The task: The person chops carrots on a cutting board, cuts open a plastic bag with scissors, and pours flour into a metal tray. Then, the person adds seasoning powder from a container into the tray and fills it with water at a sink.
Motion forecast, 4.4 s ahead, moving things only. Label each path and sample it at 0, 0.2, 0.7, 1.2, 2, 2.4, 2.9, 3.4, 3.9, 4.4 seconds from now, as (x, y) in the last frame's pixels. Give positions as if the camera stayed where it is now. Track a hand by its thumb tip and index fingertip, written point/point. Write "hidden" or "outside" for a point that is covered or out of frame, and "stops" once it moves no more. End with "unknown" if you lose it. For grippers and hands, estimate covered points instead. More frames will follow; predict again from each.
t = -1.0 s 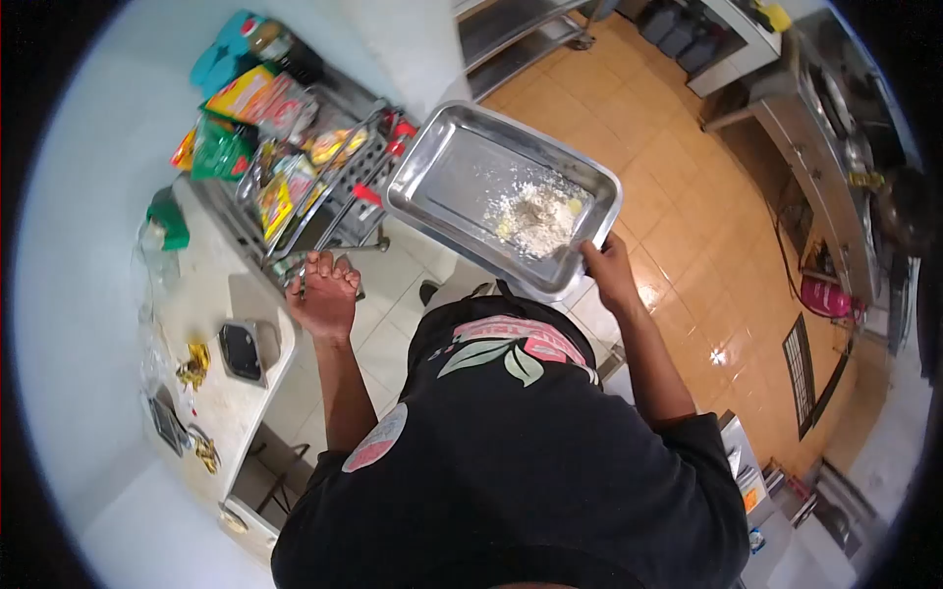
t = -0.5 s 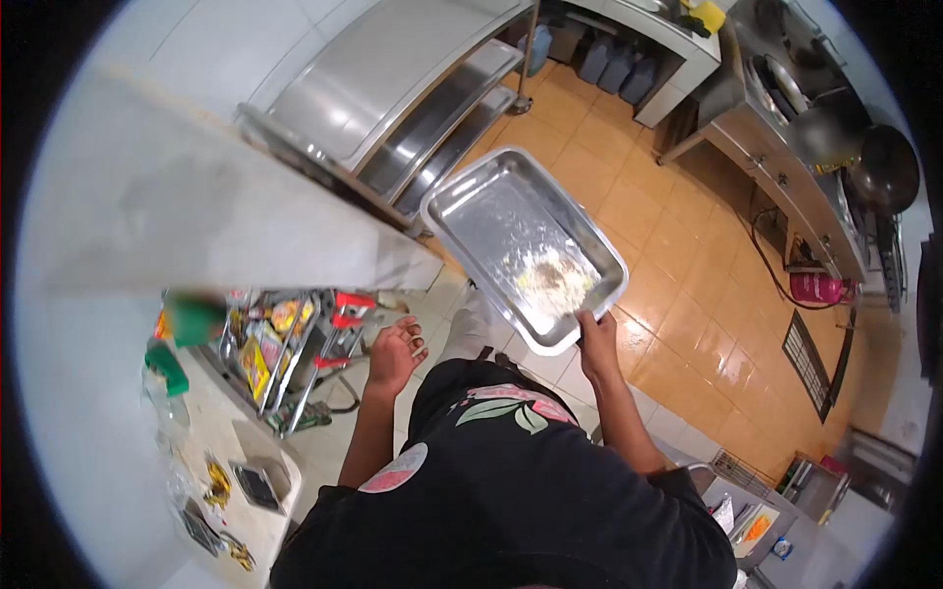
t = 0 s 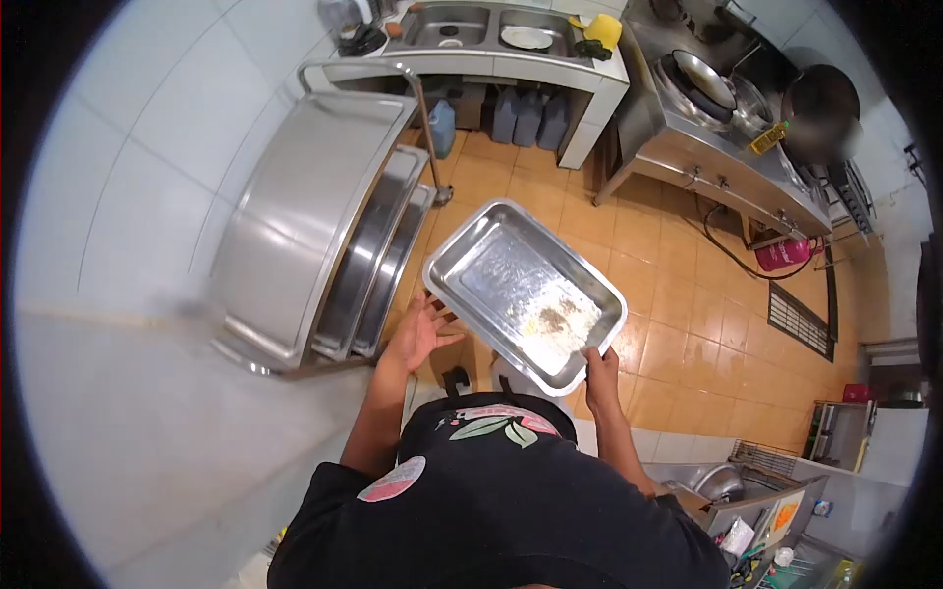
rectangular metal tray with flour: (525, 296) (551, 239) (520, 116) (514, 45) (511, 8) outside outside outside (507, 3) (510, 7)
left hand: (417, 289)/(447, 286) (471, 220)/(492, 228) (501, 136)/(510, 139) (496, 57)/(499, 60) (501, 14)/(504, 17) (496, 2)/(500, 5) (492, 1)/(496, 4) (492, 4)/(496, 7) (494, 8)/(497, 10) (495, 12)/(499, 13)
right hand: (585, 346)/(583, 342) (605, 291)/(600, 287) (576, 129)/(569, 129) (576, 41)/(578, 47) outside outside stops

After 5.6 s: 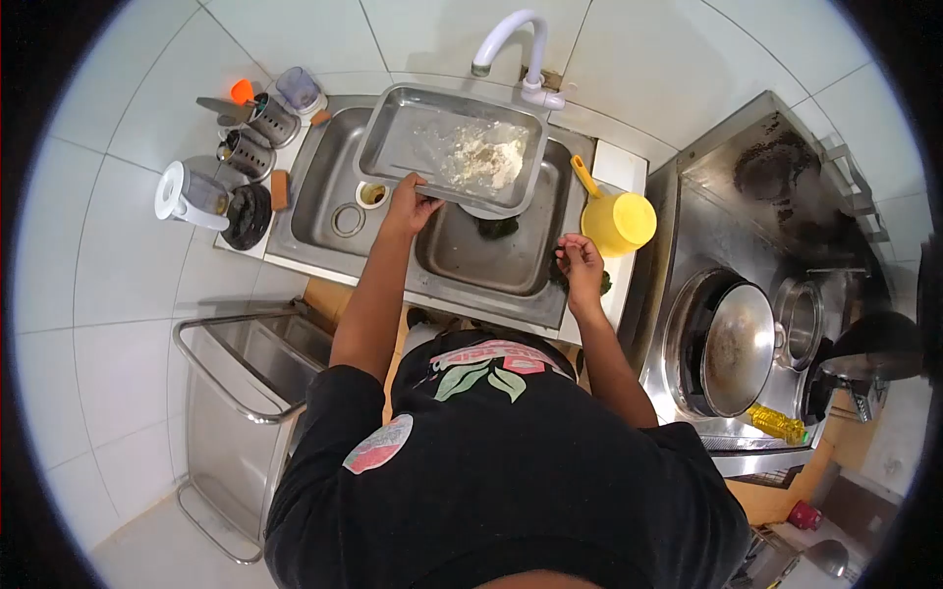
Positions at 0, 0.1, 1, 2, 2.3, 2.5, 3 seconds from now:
rectangular metal tray with flour: (451, 149) (450, 168) (431, 438) (516, 544) (523, 572) outside outside
left hand: (421, 178)/(429, 177) (416, 201)/(423, 200) (395, 493)/(395, 472) (488, 579)/(488, 570) outside/(497, 586) outside outside
right hand: (567, 242)/(565, 235) (561, 240)/(559, 230) (519, 441)/(509, 424) (560, 528)/(553, 520) (567, 562)/(559, 552) outside/(545, 582) outside

